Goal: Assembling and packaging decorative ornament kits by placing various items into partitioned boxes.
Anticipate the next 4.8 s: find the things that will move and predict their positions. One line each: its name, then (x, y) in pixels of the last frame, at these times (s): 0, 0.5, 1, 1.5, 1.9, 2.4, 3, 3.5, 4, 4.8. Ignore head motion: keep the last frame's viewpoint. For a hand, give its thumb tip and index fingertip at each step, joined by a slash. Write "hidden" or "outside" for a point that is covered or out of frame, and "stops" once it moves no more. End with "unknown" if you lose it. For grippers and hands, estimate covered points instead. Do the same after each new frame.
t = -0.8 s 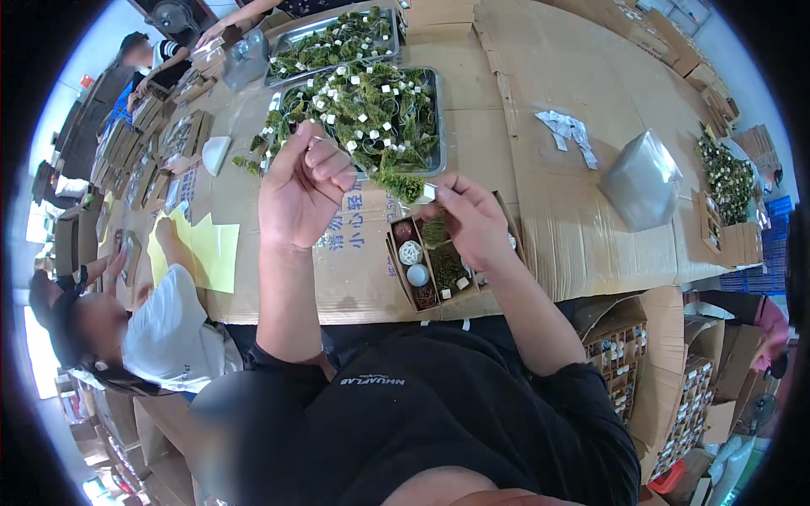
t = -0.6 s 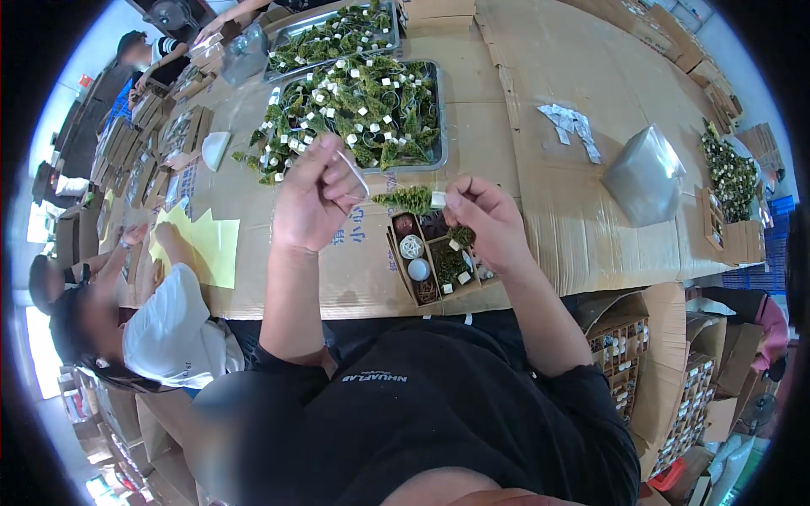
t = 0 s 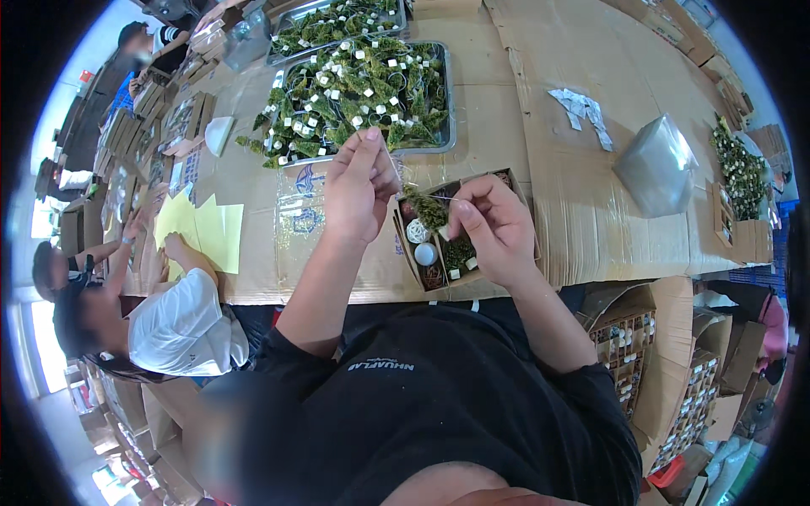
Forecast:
miniature green tree ornament with white base and string: (429, 211) (438, 218) (442, 221) (430, 231) (446, 199) (452, 213) (451, 212) (464, 271) (432, 245) hidden
left hand: (372, 129)/(373, 152) (379, 156)/(388, 173) (446, 211)/(446, 202) (443, 202)/(441, 190) (436, 201)/(434, 200) (454, 211)/(442, 180) (464, 239)/(459, 195) (473, 291)/(492, 266) (440, 222)/(452, 201) (474, 272)/(512, 252)
right hand: (459, 204)/(457, 205) (453, 209)/(452, 214) (451, 214)/(447, 194) (453, 210)/(448, 201) (459, 201)/(449, 190) (456, 209)/(450, 211) (494, 183)/(485, 198) (491, 226)/(492, 232) (454, 285)/(450, 248) (484, 274)/(476, 295)

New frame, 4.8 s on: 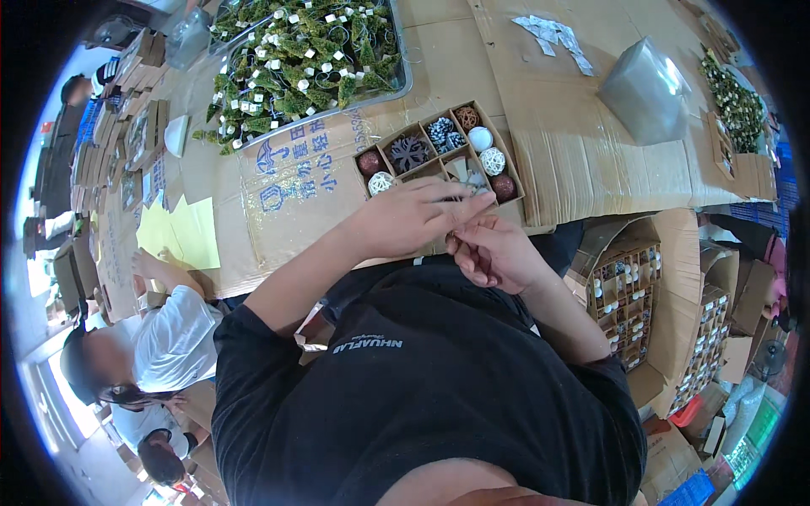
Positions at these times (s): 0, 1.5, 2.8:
left hand: (449, 220)/(487, 192) (435, 239)/(447, 192) unknown
right hand: (460, 220)/(455, 246) (651, 96)/(654, 95) (649, 95)/(645, 99)

